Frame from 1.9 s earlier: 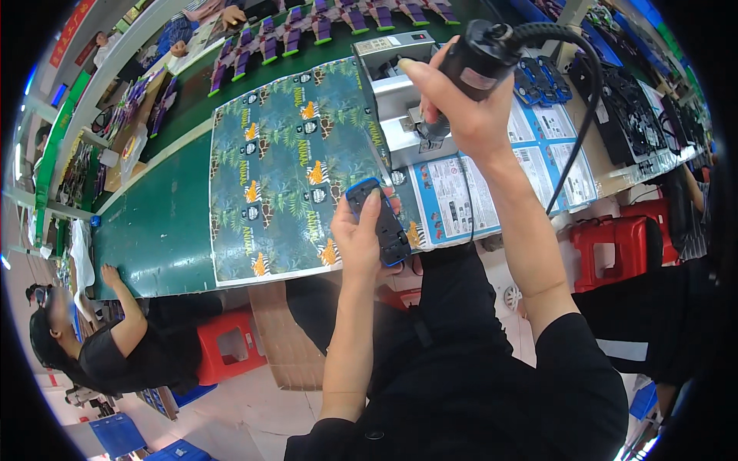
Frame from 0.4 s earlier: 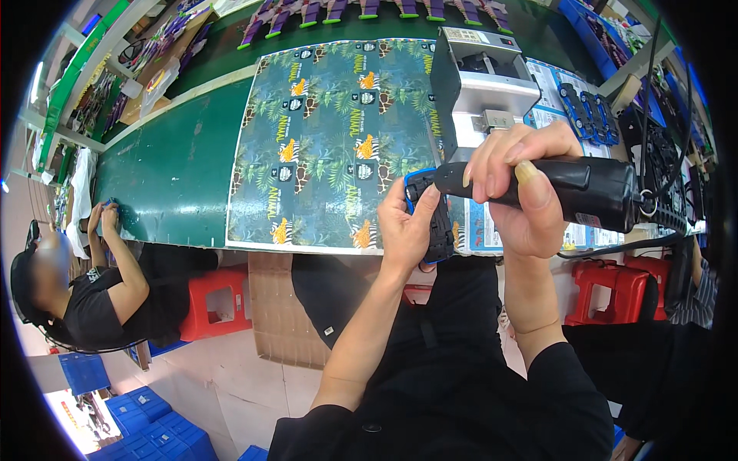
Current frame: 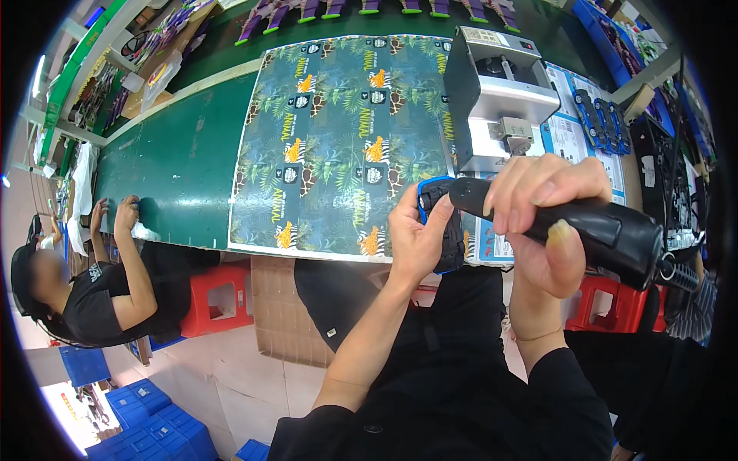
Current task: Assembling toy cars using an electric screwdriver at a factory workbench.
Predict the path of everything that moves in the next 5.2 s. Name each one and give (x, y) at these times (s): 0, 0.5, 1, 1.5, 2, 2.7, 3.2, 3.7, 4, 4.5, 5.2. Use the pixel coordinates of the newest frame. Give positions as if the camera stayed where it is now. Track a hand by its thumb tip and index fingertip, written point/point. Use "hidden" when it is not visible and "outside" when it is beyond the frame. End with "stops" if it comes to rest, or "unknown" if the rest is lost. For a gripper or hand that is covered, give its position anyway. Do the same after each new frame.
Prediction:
black electric screwdriver: (559, 225) (529, 209) (540, 220) (628, 181) (613, 150) (632, 238) (568, 249) (554, 246) (535, 253) (534, 249) (586, 215)
blue toy car: (443, 225) (418, 227) (421, 255) (468, 259) (485, 235) (480, 225) (467, 242) (447, 230) (429, 237) (439, 246) (469, 246)
left hand: (451, 197)/(448, 188) (451, 201)/(448, 189) (456, 192)/(451, 181) (470, 235)/(453, 203) (432, 206)/(423, 187) (440, 196)/(425, 165) (440, 203)/(425, 175) (461, 201)/(452, 178) (449, 196)/(444, 177) (448, 197)/(442, 179) (389, 172)/(434, 169)
right hand: (561, 236)/(548, 192) (511, 241)/(518, 190) (521, 228)/(521, 194) (644, 163)/(632, 162) (581, 121)/(590, 127) (649, 226)/(626, 213) (516, 250)/(523, 237) (528, 265)/(525, 234) (508, 280)/(511, 242) (516, 267)/(508, 233) (560, 207)/(564, 199)

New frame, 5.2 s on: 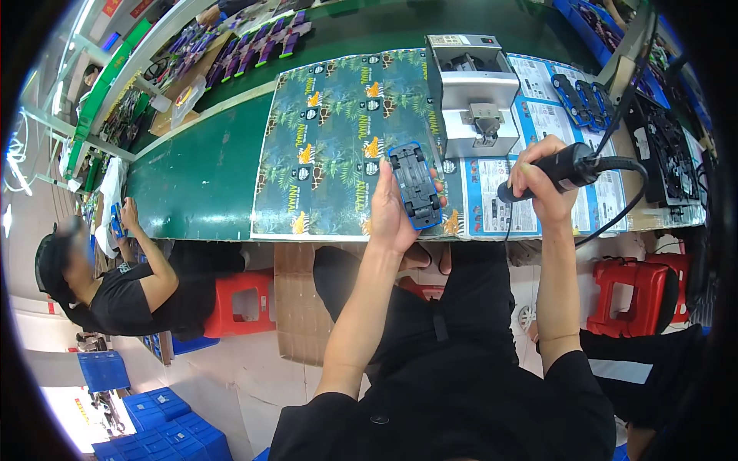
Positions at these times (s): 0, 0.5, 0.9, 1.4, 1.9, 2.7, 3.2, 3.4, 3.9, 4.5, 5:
black electric screwdriver: (551, 174) (554, 175) (554, 171) (562, 178) (556, 175) (559, 178) (607, 182) (595, 181) (592, 170) (592, 178) (554, 101)
blue toy car: (415, 187) (342, 175) (330, 167) (347, 180) (319, 174) (174, 186) (195, 138) stops
blue toy car: (570, 99) (570, 99) (570, 99) (570, 99) (570, 99) (570, 99) (570, 99) (570, 99) (554, 95) (373, 168) (410, 209)
left hand: (382, 165)/(420, 160) (369, 144)/(384, 145) (383, 165)/(373, 156) (400, 177)/(389, 160) (392, 172)/(366, 143) (242, 192)/(206, 178) (560, 113)/(557, 81) (580, 92)/(559, 67) (567, 92)/(558, 85) (343, 127)/(377, 134) (408, 177)/(409, 179)
right hand: (523, 170)/(528, 164) (546, 161)/(545, 162) (546, 157)/(545, 154) (555, 162)/(555, 163) (551, 157)/(550, 158) (556, 162)/(554, 162) (580, 169)/(585, 174) (569, 175)/(574, 179) (576, 168)/(580, 173) (569, 168)/(573, 171) (520, 78)/(528, 82)

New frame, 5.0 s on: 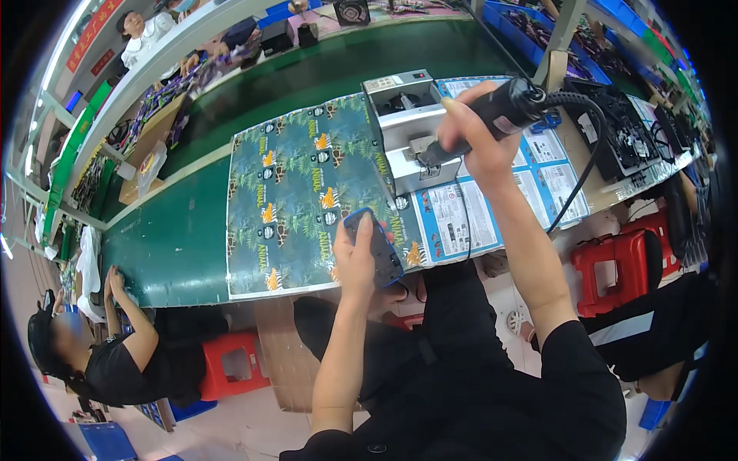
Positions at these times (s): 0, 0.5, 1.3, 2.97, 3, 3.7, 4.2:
black electric screwdriver: (484, 121) (462, 115) (425, 196) (481, 202) (482, 204) (522, 109) (457, 97)
blue toy car: (374, 247) (379, 247) (382, 248) (369, 239) (369, 239) (334, 227) (345, 227)
left hand: (366, 218)/(368, 219) (373, 220)/(372, 217) (377, 221)/(376, 216) (360, 215)/(358, 211) (360, 217)/(355, 210) (339, 223)/(328, 206) (360, 226)/(337, 201)
right hand: (448, 107)/(458, 109) (432, 98)/(438, 116) (395, 192)/(395, 183) (418, 205)/(434, 199) (427, 202)/(442, 197) (486, 93)/(493, 100) (409, 96)/(426, 114)

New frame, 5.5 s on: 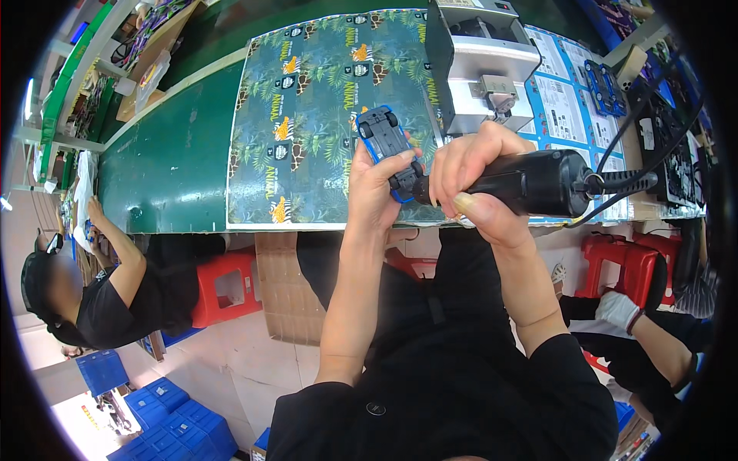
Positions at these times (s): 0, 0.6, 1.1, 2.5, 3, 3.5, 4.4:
black electric screwdriver: (507, 184) (552, 195) (602, 154) (601, 166) (600, 163) (599, 160) (597, 153)
blue toy car: (390, 153) (384, 149) (384, 148) (345, 125) (198, 157) (137, 180) (137, 180)
blue toy car: (598, 88) (598, 88) (598, 88) (598, 88) hidden hidden (583, 85)
left hand: (410, 155)/(392, 130) (347, 128)/(387, 123) (333, 132)/(387, 117) (328, 103)/(346, 101) (245, 183)/(223, 132) (355, 139)/(322, 84) (586, 81)/(568, 68)
right hand: (450, 206)/(472, 182) (530, 197)/(520, 173) (592, 127)/(591, 132) (588, 147)/(589, 146) unknown

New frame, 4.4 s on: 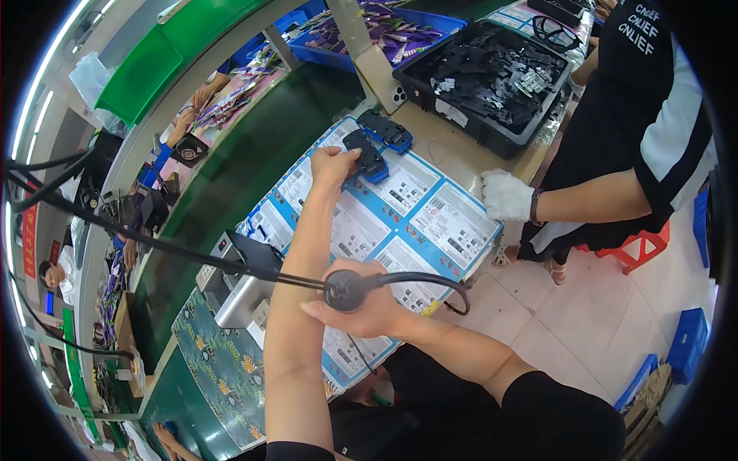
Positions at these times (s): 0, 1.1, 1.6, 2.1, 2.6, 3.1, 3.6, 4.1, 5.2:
black electric screwdriver: (345, 294) (335, 295) (230, 331) (239, 361) (231, 405) (235, 406) (238, 405) (284, 326) (252, 400)
blue toy car: (366, 156) (237, 412) (264, 413) (265, 415) (262, 420) (264, 414) (267, 421) (270, 421) (239, 410)
left hand: (364, 151)/(347, 155) (224, 396)/(232, 381) (253, 383)/(266, 375) (270, 375)/(270, 367) (271, 378)/(271, 369) (279, 370)/(278, 365) (279, 368)/(279, 363) (313, 391)/(275, 371) (276, 372)/(264, 362)
right hand: (310, 308)/(330, 297) (303, 293)/(312, 290) (210, 339)/(220, 337) (218, 346)/(224, 351) (220, 402)/(219, 395) (228, 412)/(231, 398) (229, 409)/(232, 397) (263, 315)/(266, 308) (241, 406)/(245, 399)

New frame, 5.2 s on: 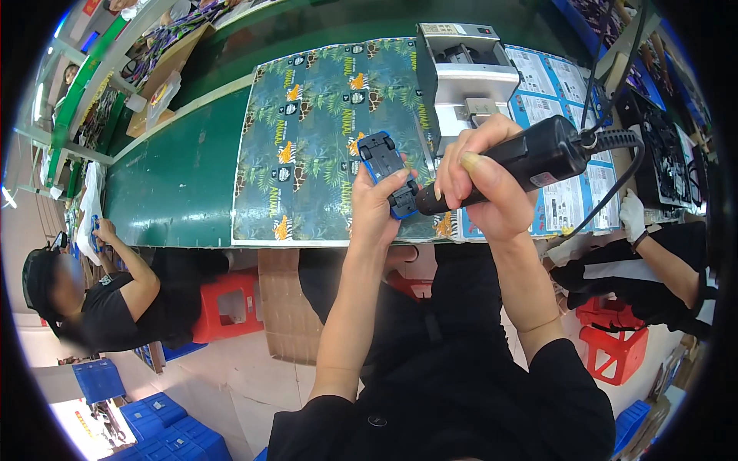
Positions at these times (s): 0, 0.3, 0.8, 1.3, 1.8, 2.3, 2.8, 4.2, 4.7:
black electric screwdriver: (507, 166) (488, 170) (487, 185) (557, 182) (579, 163) (575, 177) (603, 178) (513, 89) hidden
blue toy car: (389, 174) (391, 175) (398, 177) (388, 172) (277, 164) (94, 216) stops
blue toy car: (601, 103) (601, 103) (601, 103) (601, 103) (601, 103) (601, 103) (602, 111) (386, 199) (398, 192)
left hand: (405, 173)/(390, 154) (404, 172)/(391, 154) (409, 173)/(397, 153) (351, 153)/(391, 146) (295, 177)/(296, 142) (565, 79)/(558, 48) (607, 120)/(586, 95) (399, 179)/(402, 178) (415, 164)/(412, 157)
right hand: (472, 163)/(469, 160) (440, 185)/(457, 179) (437, 209)/(452, 191) (573, 187)/(547, 165) (549, 151)/(561, 150) (546, 163)/(561, 160) (583, 169)/(588, 163) (498, 64)/(497, 65) unknown

